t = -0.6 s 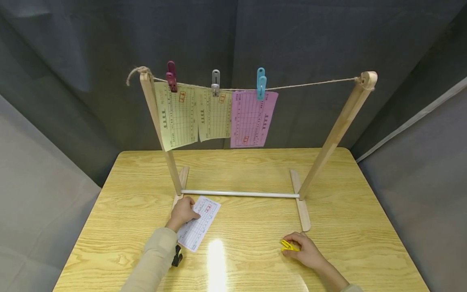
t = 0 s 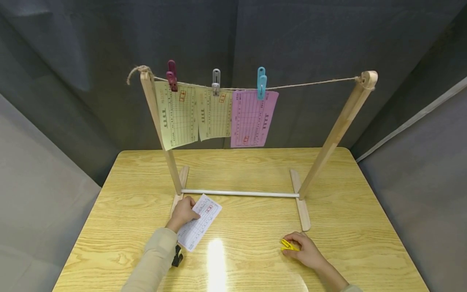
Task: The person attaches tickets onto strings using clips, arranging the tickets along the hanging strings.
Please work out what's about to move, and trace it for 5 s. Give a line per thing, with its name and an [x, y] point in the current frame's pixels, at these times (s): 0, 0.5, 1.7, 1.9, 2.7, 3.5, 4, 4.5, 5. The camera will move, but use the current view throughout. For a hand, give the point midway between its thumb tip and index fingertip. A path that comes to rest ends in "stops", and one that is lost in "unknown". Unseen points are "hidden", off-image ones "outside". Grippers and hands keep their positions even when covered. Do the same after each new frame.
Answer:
white paper ticket: [199, 222] [199, 223] [203, 218] [205, 213] [213, 209] [219, 200] [226, 194] [236, 189] [250, 179]
yellow clip: [290, 246] [290, 243] [294, 234] [295, 233] [296, 225] [303, 209] [307, 199] [313, 184] [318, 168]
left hand: [205, 210] [203, 209] [207, 204] [209, 202] [215, 197] [218, 189] [224, 184] [233, 178] [244, 169]
right hand: [288, 243] [290, 238] [298, 225] [299, 223] [300, 216] [307, 200] [313, 191] [318, 177] [323, 162]

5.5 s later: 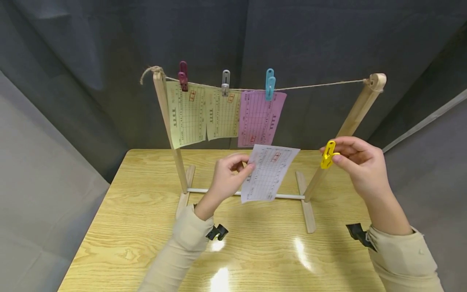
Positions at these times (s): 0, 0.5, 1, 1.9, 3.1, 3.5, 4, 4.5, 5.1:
white paper ticket: [267, 173] [279, 166] [285, 160] [299, 145] [311, 130] [312, 127] [309, 125] stops
yellow clip: [329, 155] [337, 139] [341, 123] [338, 87] [341, 59] [335, 63] [324, 70] [317, 79] [314, 83]
left hand: [260, 164] [270, 156] [275, 151] [287, 137] [297, 124] [299, 120] stops
right hand: [334, 150] [342, 134] [349, 119] [347, 78] [352, 52] [344, 55] [331, 58] [321, 65] [320, 74]

